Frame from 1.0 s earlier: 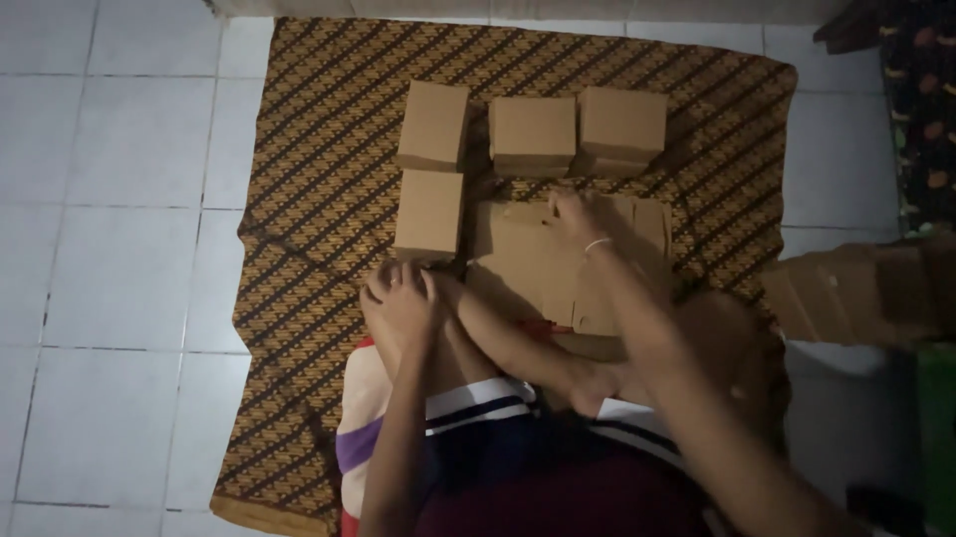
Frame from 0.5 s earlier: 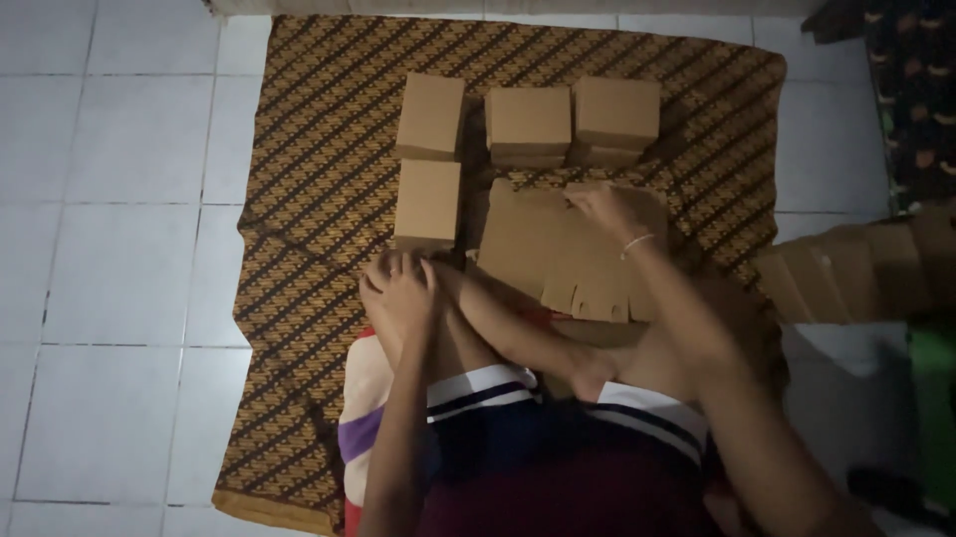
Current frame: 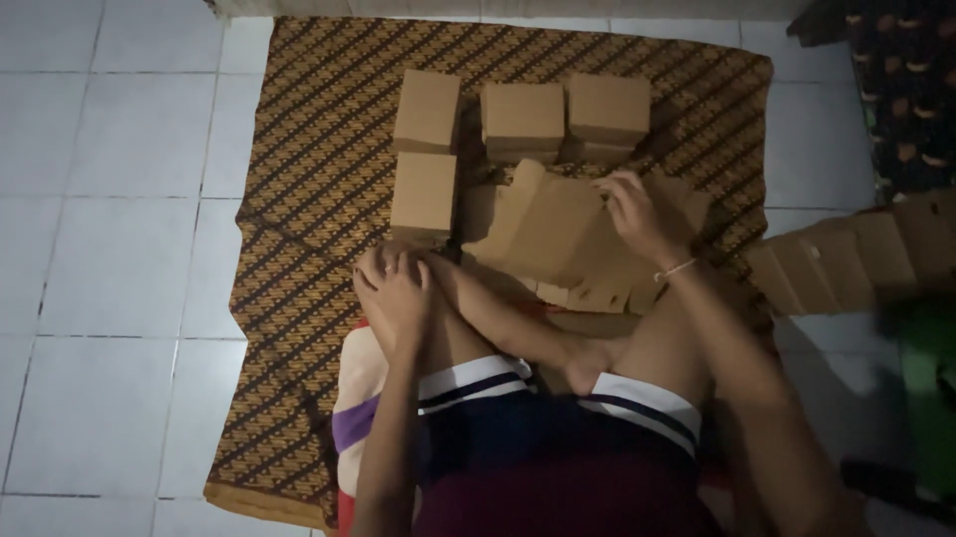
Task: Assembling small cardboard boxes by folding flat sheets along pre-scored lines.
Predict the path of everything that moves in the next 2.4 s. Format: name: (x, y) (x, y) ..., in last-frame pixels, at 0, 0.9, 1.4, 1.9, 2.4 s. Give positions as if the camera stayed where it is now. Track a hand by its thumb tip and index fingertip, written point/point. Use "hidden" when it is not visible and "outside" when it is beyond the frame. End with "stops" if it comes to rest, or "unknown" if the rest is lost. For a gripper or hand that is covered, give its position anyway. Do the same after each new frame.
flat brown cardboard box sheet: (592, 236) (628, 235) (627, 248) (629, 228) (583, 288)
left hand: (423, 262)/(411, 258) (523, 293)/(527, 271) (543, 287)/(531, 260) (536, 256)/(530, 262) (533, 263)/(522, 276)
right hand: (610, 198)/(600, 191) (640, 208)/(638, 206) (665, 220)/(661, 216) (636, 225)/(631, 225) (605, 282)/(601, 276)

